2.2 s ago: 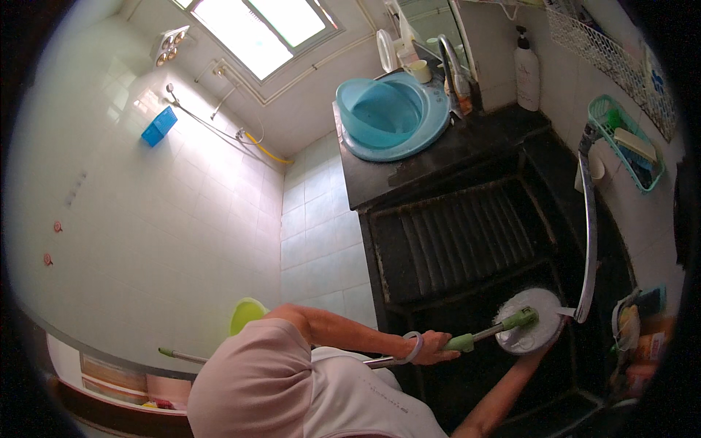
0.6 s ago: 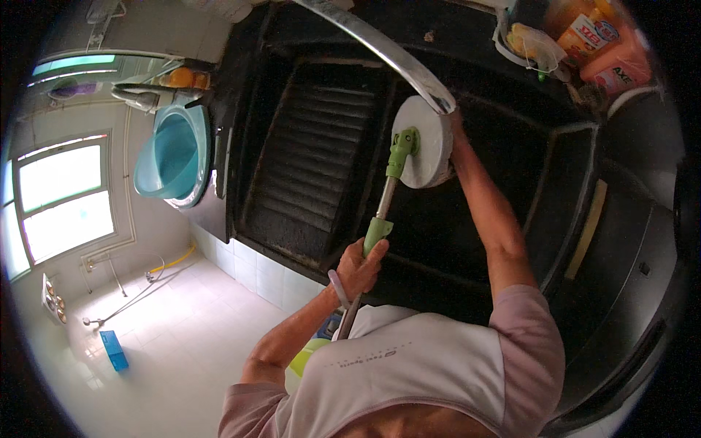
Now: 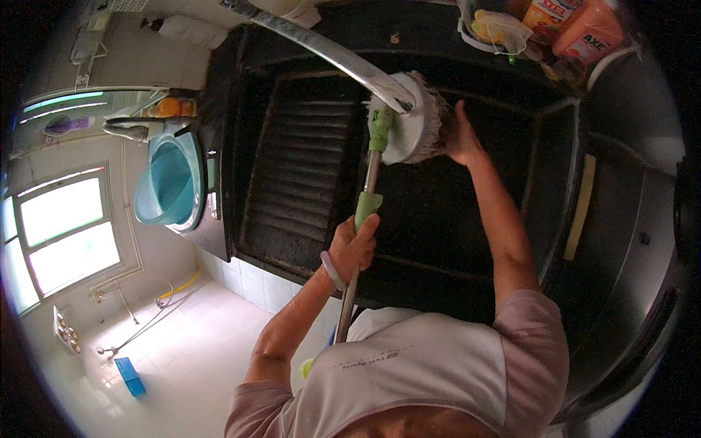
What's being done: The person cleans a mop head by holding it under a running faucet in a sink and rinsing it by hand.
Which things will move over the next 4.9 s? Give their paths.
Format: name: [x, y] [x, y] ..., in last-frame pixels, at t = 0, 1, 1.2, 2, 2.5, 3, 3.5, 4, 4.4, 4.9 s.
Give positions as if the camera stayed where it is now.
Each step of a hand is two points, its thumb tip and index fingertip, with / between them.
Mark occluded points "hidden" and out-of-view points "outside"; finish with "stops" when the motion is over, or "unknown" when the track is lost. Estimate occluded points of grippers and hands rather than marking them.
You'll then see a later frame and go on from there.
spin mop with green and steel handle and round white head: [367, 206] [350, 208] [351, 218] [359, 244] [371, 222] [367, 222] [346, 218] [350, 208] stops
left hand: [374, 215]/[372, 231] [359, 223]/[350, 234] [364, 240]/[355, 243] [361, 259]/[346, 255] [365, 240]/[349, 227] [363, 227]/[367, 248] [332, 217]/[349, 240] [337, 208]/[355, 232] stops
right hand: [458, 100]/[431, 109] [435, 119]/[434, 113] [447, 114]/[438, 121] [446, 111]/[442, 113] [484, 93]/[476, 89] [435, 86]/[437, 84] [428, 143]/[397, 145] [384, 97]/[388, 97] [391, 104]/[395, 100] [374, 116]/[374, 99]

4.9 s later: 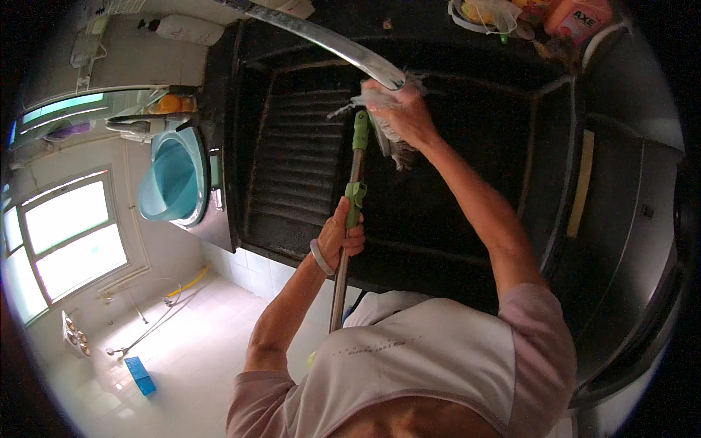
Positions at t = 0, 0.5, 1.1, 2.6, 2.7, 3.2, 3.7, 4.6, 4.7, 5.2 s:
spin mop with green and steel handle and round white head: [354, 196] [350, 197] [365, 195] [396, 208] [387, 211] [386, 222] [379, 213] [365, 237] [359, 238] [350, 238]
left hand: [342, 197]/[360, 219] [339, 198]/[354, 221] [367, 210]/[360, 218] [400, 224]/[387, 220] [391, 226]/[380, 227] [398, 235]/[386, 250] [390, 227]/[379, 244] [372, 253]/[357, 269] [369, 254]/[354, 272] [355, 250]/[352, 269]
right hand: [371, 103]/[371, 87] [400, 92]/[392, 67] [441, 104]/[445, 108] [463, 68]/[452, 67] [438, 62]/[430, 64] [403, 86]/[414, 87] [455, 148]/[436, 161] [420, 81]/[401, 92] [411, 81]/[391, 89] [419, 83]/[384, 99]

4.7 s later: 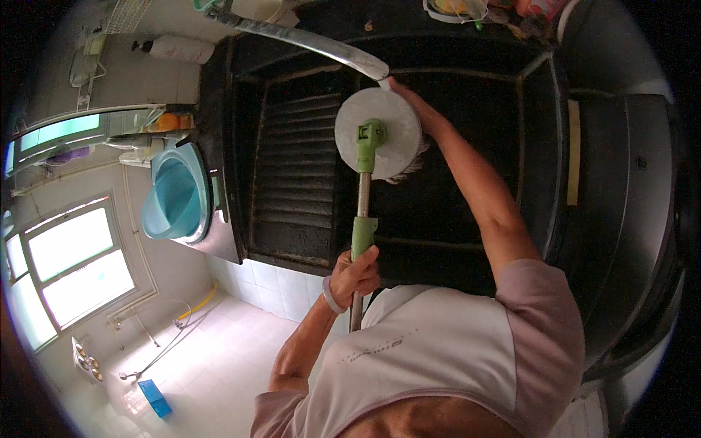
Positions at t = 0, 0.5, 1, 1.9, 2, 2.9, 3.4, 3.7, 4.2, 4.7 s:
spin mop with green and steel handle and round white head: [363, 233] [354, 233] [352, 235] [337, 245] [333, 244] [337, 236] [338, 234] [333, 240] [342, 289] [348, 302]
left hand: [374, 247]/[362, 267] [360, 244]/[359, 263] [341, 237]/[363, 263] [357, 264]/[345, 276] [351, 261]/[340, 275] [357, 252]/[347, 263] [357, 251]/[347, 261] [353, 259]/[344, 270] [356, 306]/[351, 306] [355, 313]/[349, 301]
right hand: [397, 78]/[380, 89] [404, 78]/[373, 98] [385, 95]/[373, 106] [414, 115]/[395, 125] [404, 134]/[381, 147] [371, 112]/[354, 114] [371, 115]/[353, 114] [396, 110]/[369, 115] [377, 97]/[359, 115] [374, 163]/[366, 167]

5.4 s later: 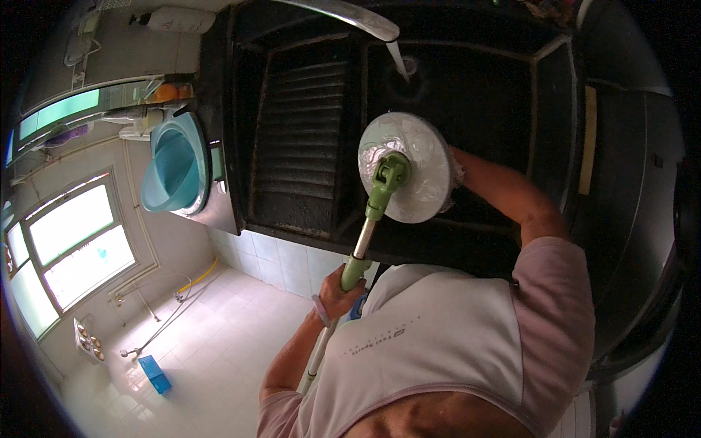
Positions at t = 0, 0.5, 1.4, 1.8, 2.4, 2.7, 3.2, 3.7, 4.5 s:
spin mop with green and steel handle and round white head: [354, 272] [360, 270] [353, 276] [339, 249] [343, 235] [354, 235] [355, 232] [355, 234] [353, 256]
left hand: [364, 283]/[360, 273] [368, 278]/[367, 266] [368, 290]/[364, 285] [355, 268]/[348, 275] [358, 252]/[347, 264] [369, 254]/[359, 261] [371, 248]/[362, 256] [372, 251]/[364, 258] [370, 273]/[359, 281]
right hand: [398, 119]/[390, 151] [412, 117]/[394, 152] [392, 124]/[362, 149] [406, 122]/[368, 133] [443, 128]/[382, 128] [395, 95]/[367, 101] [373, 109]/[361, 98] [382, 112]/[368, 107] [376, 82]/[354, 119]

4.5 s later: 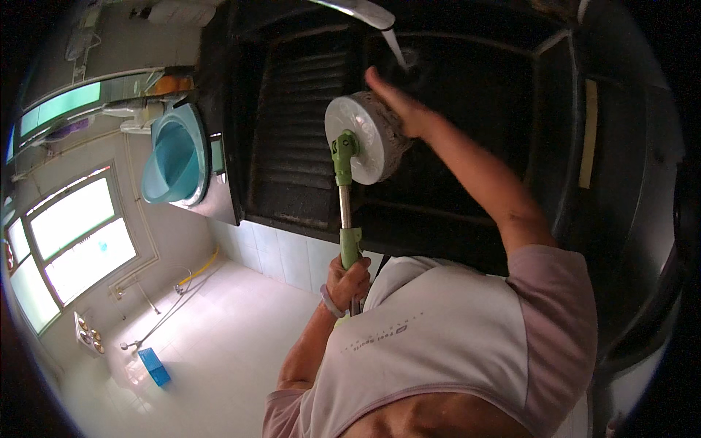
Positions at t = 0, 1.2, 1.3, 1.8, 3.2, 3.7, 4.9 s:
spin mop with green and steel handle and round white head: [350, 244] [349, 246] [353, 245] [352, 246] [335, 233] [347, 231] [330, 254]
left hand: [368, 262]/[357, 270] [367, 264]/[356, 271] [368, 265]/[355, 271] [367, 264]/[356, 273] [351, 251]/[342, 261] [362, 247]/[356, 258] [346, 269]/[345, 265]
right hand: [375, 70]/[354, 108] [400, 81]/[379, 97] [403, 83]/[384, 97] [387, 56]/[360, 82] [409, 125]/[365, 138] [374, 100]/[355, 95] [340, 59]/[362, 53]

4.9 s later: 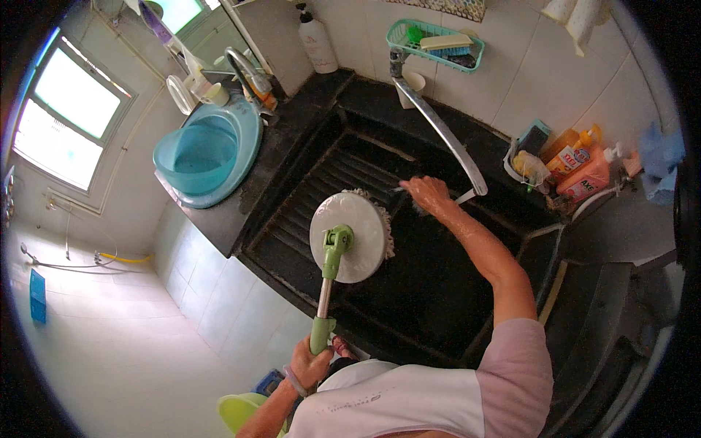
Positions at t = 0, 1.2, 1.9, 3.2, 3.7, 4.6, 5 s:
spin mop with green and steel handle and round white head: [321, 332] [325, 329] [347, 333] [246, 216] [225, 198] [243, 174] [316, 209]
left hand: [331, 350]/[328, 347] [336, 348]/[335, 340] [363, 344]/[349, 339] [289, 266]/[295, 285] [245, 262]/[246, 275] [186, 194]/[176, 192] [222, 205]/[223, 200]
right hand: [403, 185]/[418, 190] [443, 247]/[451, 245] [357, 324]/[338, 315] [236, 211]/[237, 209] [223, 191]/[223, 192] [264, 179]/[262, 182] [335, 213]/[336, 213]

